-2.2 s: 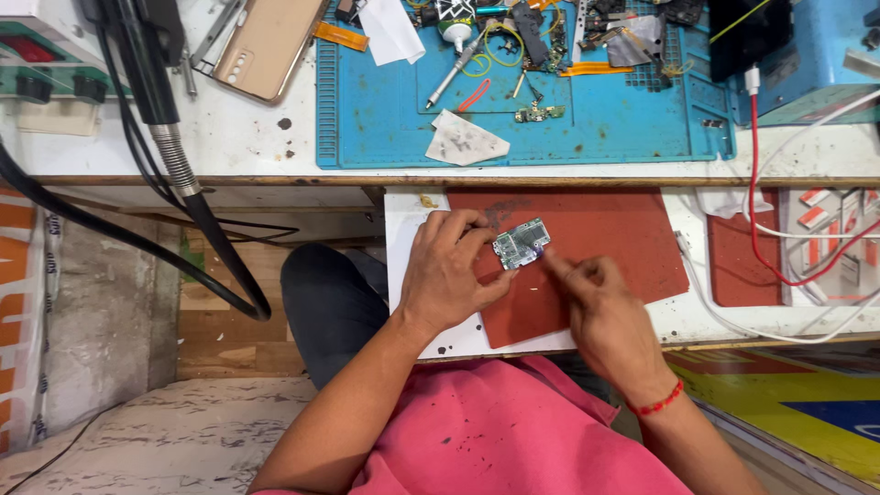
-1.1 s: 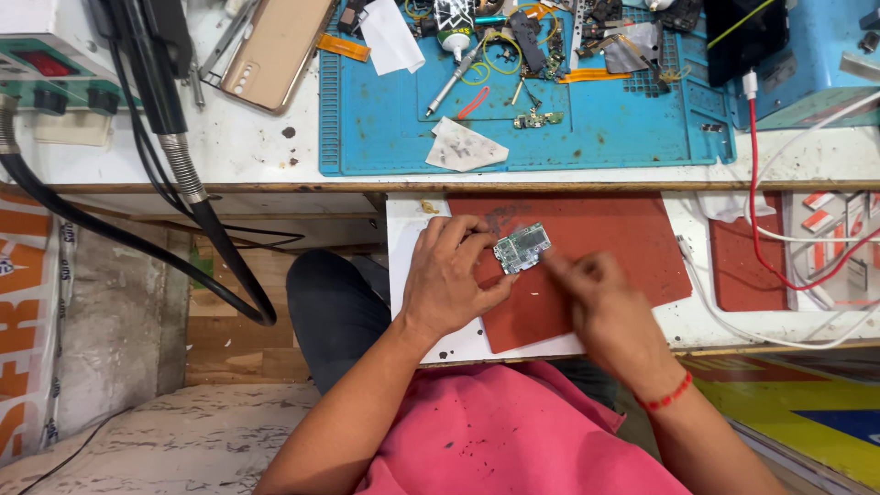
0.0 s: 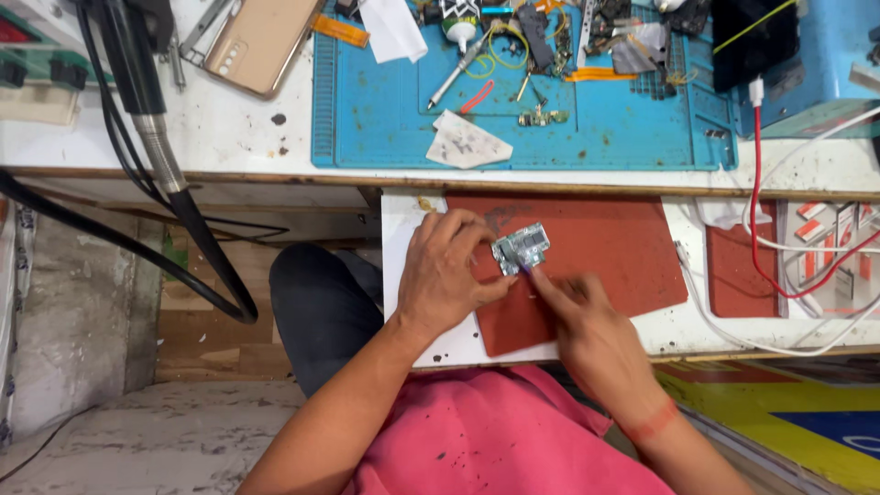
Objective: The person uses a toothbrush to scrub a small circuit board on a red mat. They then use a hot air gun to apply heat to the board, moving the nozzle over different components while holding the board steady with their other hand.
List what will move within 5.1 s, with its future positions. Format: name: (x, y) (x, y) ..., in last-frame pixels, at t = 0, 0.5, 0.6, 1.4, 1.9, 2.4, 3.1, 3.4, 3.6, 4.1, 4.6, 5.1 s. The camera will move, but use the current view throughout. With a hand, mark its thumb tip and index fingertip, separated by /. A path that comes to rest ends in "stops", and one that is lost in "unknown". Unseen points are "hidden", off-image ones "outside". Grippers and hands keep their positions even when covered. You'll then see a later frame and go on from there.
purple toothbrush: (520, 263) (539, 239) (520, 261) (537, 238) (539, 233) (536, 236) (519, 234) (497, 238) (544, 235) (526, 227) (524, 251) (508, 267)
left hand: (506, 281)/(491, 243) (503, 275)/(492, 238) (502, 276)/(490, 239) (503, 273)/(489, 236) (503, 274)/(489, 237) (507, 278)/(493, 239) (501, 276)/(493, 220) (499, 274)/(491, 218) (505, 271)/(494, 225) (502, 270)/(492, 225) (511, 278)/(498, 232) (503, 277)/(493, 233)
right hand: (564, 315)/(535, 264) (583, 290)/(554, 246) (571, 312)/(528, 270) (578, 286)/(547, 244) (578, 282)/(553, 237) (573, 293)/(551, 246) (567, 290)/(537, 242) (549, 294)/(517, 251) (587, 283)/(560, 238) (569, 278)/(542, 232) (570, 297)/(538, 252) (553, 314)/(519, 273)

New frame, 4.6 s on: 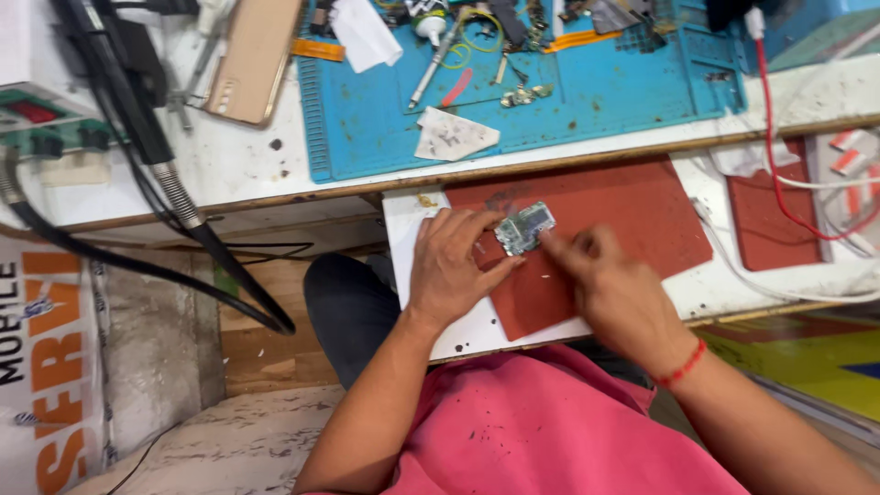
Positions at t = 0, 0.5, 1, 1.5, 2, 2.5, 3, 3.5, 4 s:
purple toothbrush: (531, 234) (517, 252) (514, 237) (525, 246) (520, 238) (541, 235) (546, 213) (534, 232) (535, 229)
left hand: (519, 262)/(499, 219) (511, 263)/(495, 220) (510, 249)/(492, 209) (517, 264)/(501, 219) (511, 259)/(493, 221) stops
right hand: (583, 275)/(545, 233) (568, 294)/(527, 257) (567, 278)/(530, 241) (581, 284)/(538, 247) (576, 278)/(534, 239) (597, 285)/(558, 239) (593, 263)/(563, 219) (578, 280)/(544, 238) (590, 277)/(548, 234)

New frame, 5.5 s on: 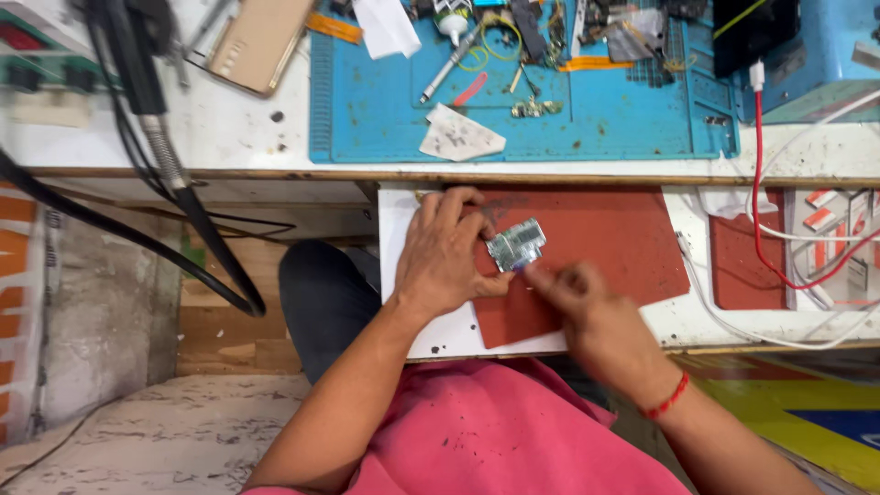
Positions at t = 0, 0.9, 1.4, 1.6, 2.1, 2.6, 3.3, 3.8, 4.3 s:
small green circuit board: (516, 246) (517, 245) (514, 238) (516, 240) (516, 233) (516, 238) (522, 229) stops
purple toothbrush: (520, 264) (540, 229) (531, 226) (536, 231) (516, 259) (515, 257) (559, 227) (542, 218) (542, 226)
left hand: (502, 276)/(483, 239) (507, 274)/(487, 228) (506, 267)/(483, 223) (508, 269)/(485, 220) (506, 267)/(489, 225) (506, 270)/(486, 231) (509, 266)/(491, 228) (511, 265)/(492, 222) (509, 266)/(488, 232)
right hand: (571, 312)/(529, 269) (582, 278)/(560, 235) (576, 276)/(547, 233) (582, 276)/(552, 234) (569, 302)/(536, 269) (566, 298)/(528, 260) (602, 280)/(573, 231) (582, 267)/(557, 224) (581, 283)/(554, 232)

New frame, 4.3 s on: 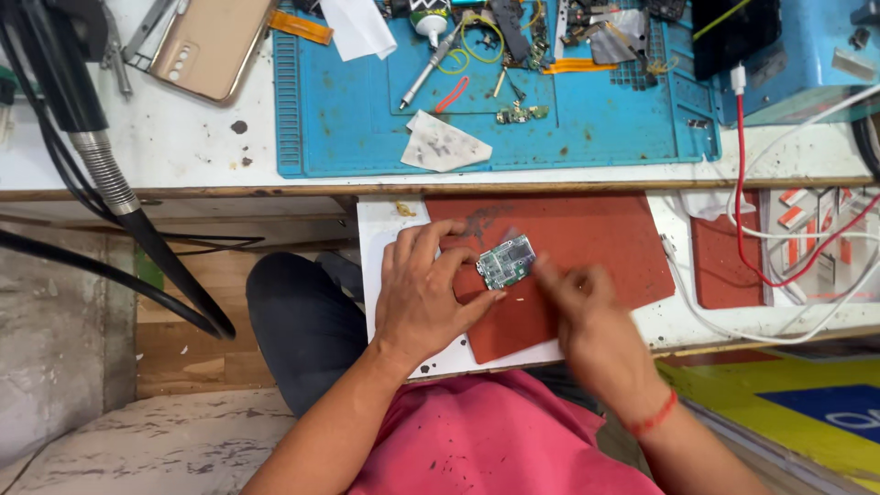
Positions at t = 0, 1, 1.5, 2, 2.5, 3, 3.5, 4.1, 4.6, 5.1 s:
purple toothbrush: (528, 254) (496, 286) (502, 292) (492, 274) (493, 283) (496, 279) (511, 270) (497, 283) (492, 287) (501, 282)
right hand: (568, 315)/(541, 262) (560, 335)/(507, 289) (560, 339)/(515, 289) (549, 325)/(505, 280) (546, 333)/(503, 285) (546, 335)/(507, 281) (558, 319)/(525, 270) (554, 336)/(509, 288) (545, 334)/(505, 291) (558, 337)/(518, 281)

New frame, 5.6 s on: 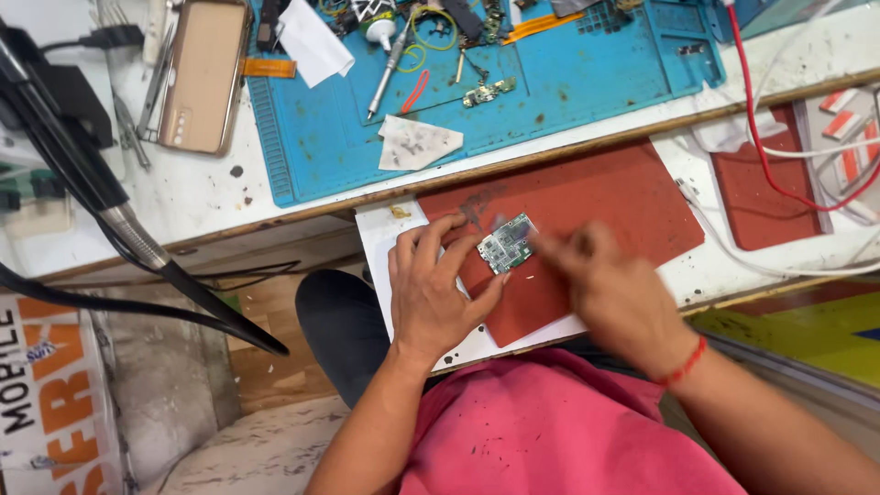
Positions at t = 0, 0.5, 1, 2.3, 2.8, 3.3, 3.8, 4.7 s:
purple toothbrush: (524, 232) (521, 243) (529, 235) (500, 261) (508, 235) (528, 226) (522, 230) (523, 244)
right hand: (580, 274)/(536, 232) (577, 281)/(533, 246) (578, 274)/(542, 239) (558, 303)/(511, 263) (562, 276)/(521, 238) (585, 266)/(545, 225) (579, 269)/(532, 232) (579, 283)/(531, 241)

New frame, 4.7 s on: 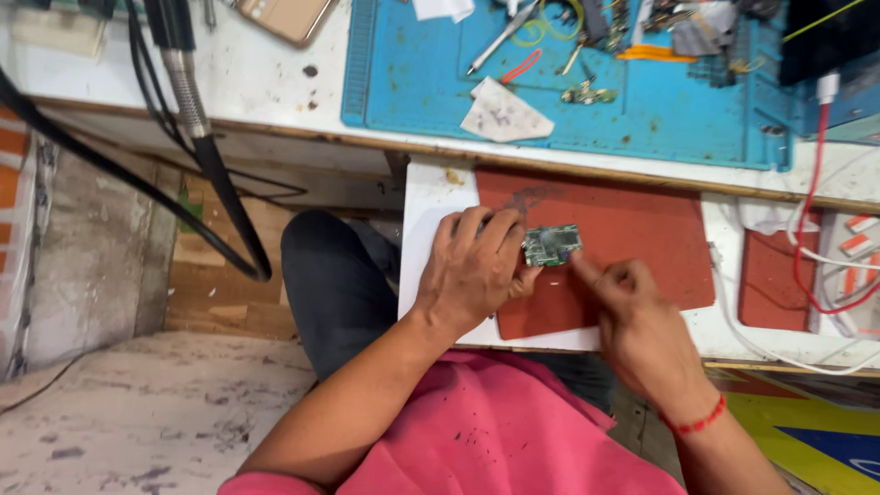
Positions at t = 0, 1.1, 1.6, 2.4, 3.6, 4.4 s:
purple toothbrush: (565, 254) (562, 241) (555, 262) (560, 253) (554, 270) (555, 238)
left hand: (531, 269)/(518, 226) (528, 289)/(509, 242) (532, 287)/(513, 246) (532, 288)/(514, 245) (532, 282)/(516, 240) (530, 283)/(519, 234)
right hand: (608, 307)/(576, 254) (595, 296)/(575, 249) (596, 318)/(567, 266) (599, 304)/(569, 257) (595, 325)/(568, 274) (595, 302)/(570, 248)

